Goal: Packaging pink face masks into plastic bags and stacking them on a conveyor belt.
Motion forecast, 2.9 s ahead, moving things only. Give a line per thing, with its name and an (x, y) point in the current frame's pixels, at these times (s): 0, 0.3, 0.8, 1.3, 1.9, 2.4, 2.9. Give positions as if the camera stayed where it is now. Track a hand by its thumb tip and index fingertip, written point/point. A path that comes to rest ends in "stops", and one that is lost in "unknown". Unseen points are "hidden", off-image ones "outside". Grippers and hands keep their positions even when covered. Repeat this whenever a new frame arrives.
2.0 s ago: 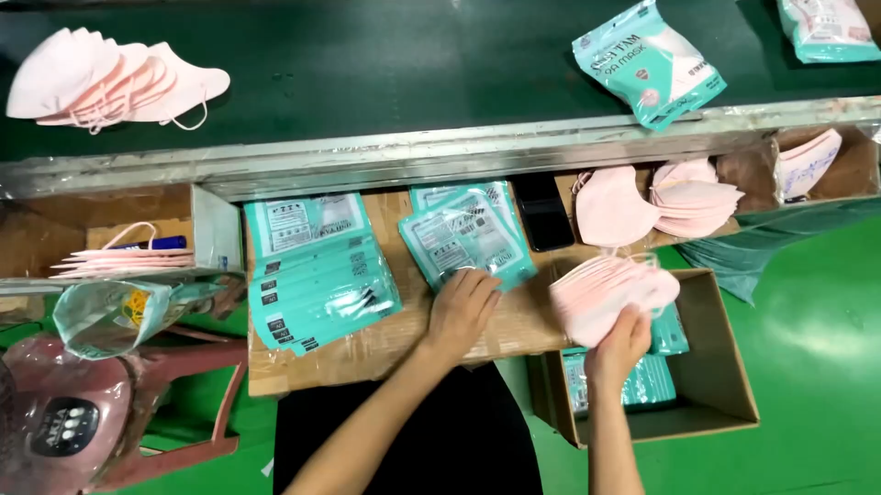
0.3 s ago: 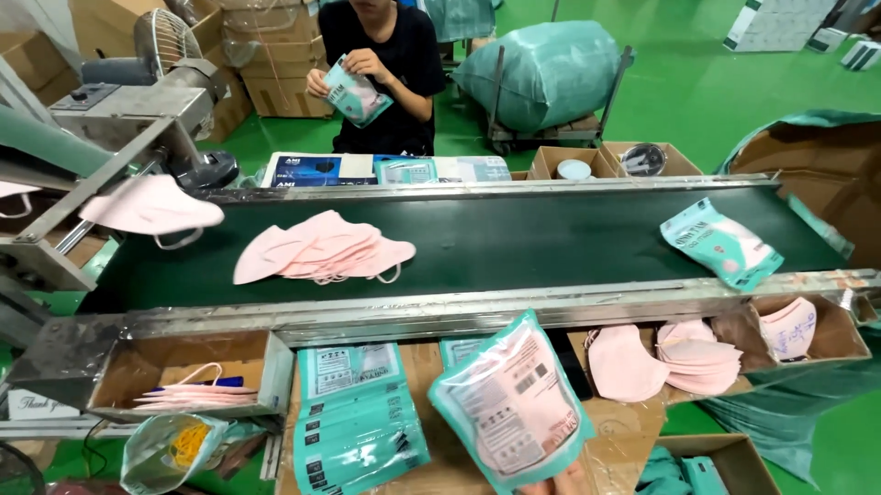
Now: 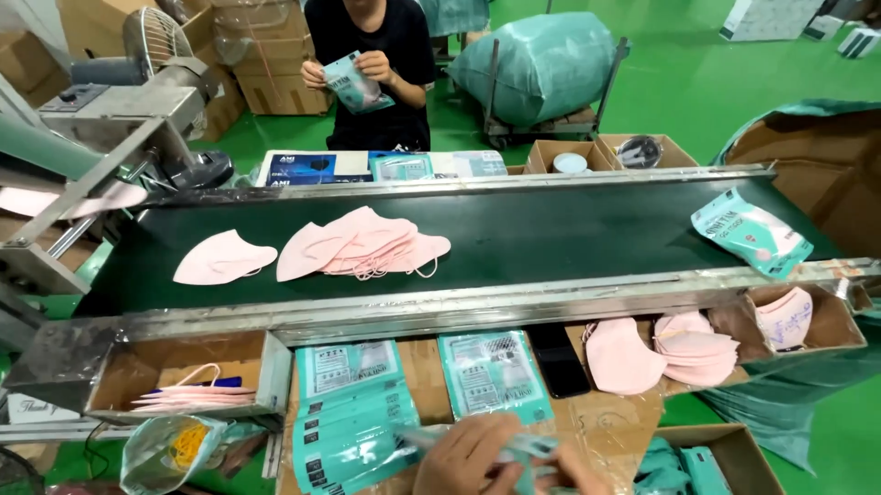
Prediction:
stack of pink masks: (518, 429) (515, 455) (520, 473) hidden hidden hidden hidden
teal plastic mask bag: (496, 451) (521, 445) (523, 460) (601, 315) (595, 260) stops
left hand: (514, 462)/(508, 422) (469, 436)/(473, 425) (484, 449)/(485, 447) (462, 443)/(437, 402) (467, 481)/(475, 467) (454, 450)/(463, 447) (462, 457)/(454, 423)
right hand: (547, 482)/(546, 449) (570, 440)/(585, 415) (548, 447)/(549, 450) (595, 330)/(611, 319) (457, 469)/(449, 413) (438, 458)/(440, 400) (460, 431)/(461, 397)

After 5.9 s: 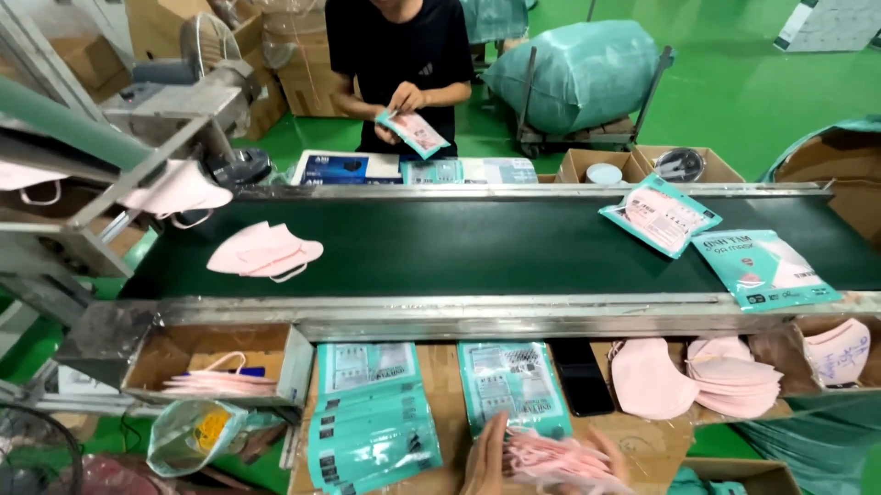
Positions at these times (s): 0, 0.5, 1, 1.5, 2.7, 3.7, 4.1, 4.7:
stack of pink masks: (557, 461) (556, 485) (614, 484) (551, 450) (534, 454) outside outside outside
teal plastic mask bag: (512, 389) (512, 389) (512, 389) (498, 392) (490, 396) (530, 492) outside outside
left hand: (511, 456)/(502, 415) outside/(514, 426) (541, 480)/(537, 448) (533, 439)/(537, 419) (507, 458)/(487, 434) (480, 473)/(486, 453) (490, 486)/(492, 473) outside/(474, 490)

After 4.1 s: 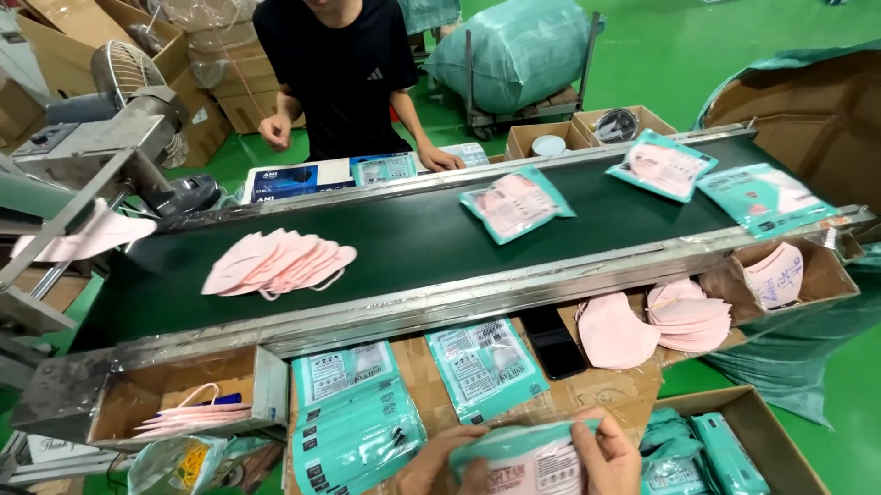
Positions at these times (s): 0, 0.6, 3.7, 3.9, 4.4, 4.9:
stack of pink masks: (530, 472) outside hidden hidden hidden hidden
teal plastic mask bag: (526, 461) (496, 491) (646, 219) stops
left hand: (470, 450)/(471, 438) (460, 471)/(453, 454) outside (280, 489)/(286, 462) (281, 433)/(305, 408) (286, 429)/(308, 402)
right hand: (568, 432)/(567, 424) (510, 461)/(517, 462) outside (428, 411)/(420, 405) (410, 366)/(397, 357) (407, 370)/(397, 364)

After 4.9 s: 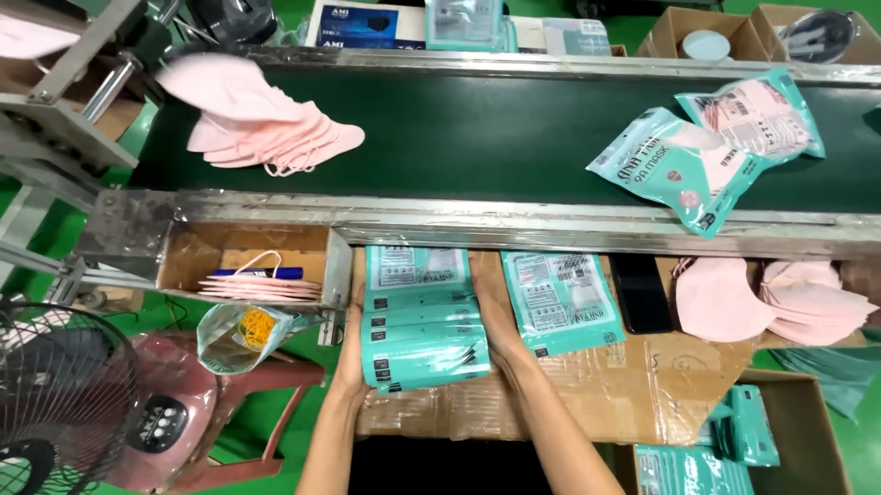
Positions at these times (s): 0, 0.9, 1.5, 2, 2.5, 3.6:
stack of pink masks: (275, 133) (429, 120) (662, 366) (632, 389) (624, 379) (615, 412)
teal plastic mask bag: (562, 300) (562, 300) (562, 300) (562, 300) (562, 300) (593, 323)
fanned stack of teal bags: (423, 316) (462, 331) stops
left hand: (355, 305)/(374, 282) (475, 162)/(460, 101) (626, 404)/(613, 316) (602, 408)/(591, 324) (607, 406)/(582, 327) (586, 361)/(591, 351)
right hand: (481, 276)/(467, 265) (528, 342)/(519, 311) (654, 376)/(651, 354) (609, 406)/(674, 344) (608, 414)/(633, 367) (625, 392)/(631, 382)

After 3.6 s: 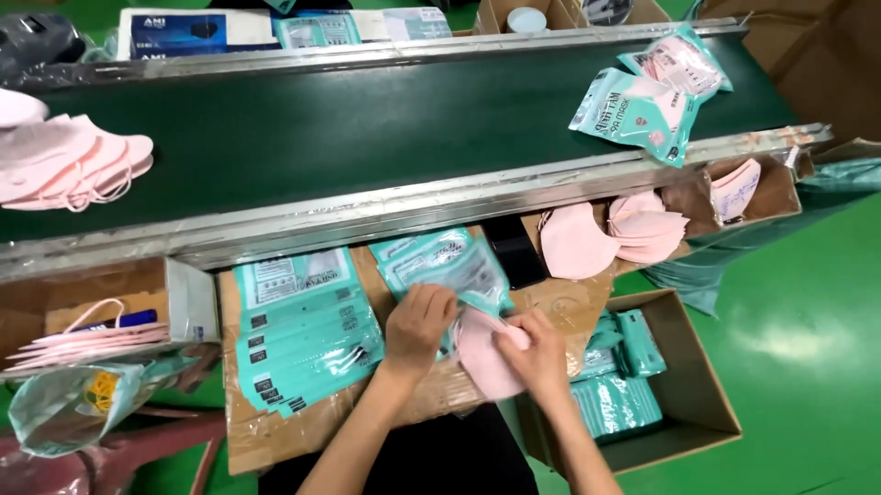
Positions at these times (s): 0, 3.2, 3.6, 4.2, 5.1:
teal plastic mask bag: (454, 278) hidden hidden (511, 140) (511, 140)
fanned stack of teal bags: (306, 330) (306, 330) (306, 330) (324, 312) (327, 313)

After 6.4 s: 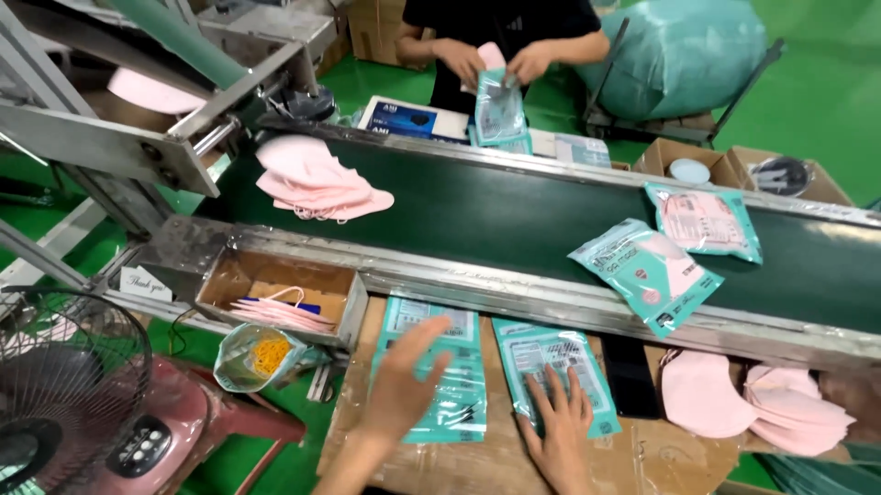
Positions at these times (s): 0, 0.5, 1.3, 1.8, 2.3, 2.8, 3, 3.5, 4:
stack of pink masks: (324, 186) (324, 186) (520, 255) (583, 458) (605, 477) (615, 489) (619, 479) (621, 450) (603, 460)
left hand: (444, 356)/(441, 322) (503, 355)/(505, 325) (517, 277)/(544, 261) (530, 420)/(533, 390) (592, 493)/(569, 414) outside/(583, 433) (596, 494)/(588, 435) (563, 436)/(575, 416) (576, 445)/(587, 422)
right hand: (517, 417)/(528, 378) (514, 416)/(532, 381) (613, 447)/(657, 420) (596, 492)/(656, 442) outside/(657, 442) outside/(646, 456) outside/(628, 479) (649, 462)/(641, 443) (616, 448)/(619, 431)

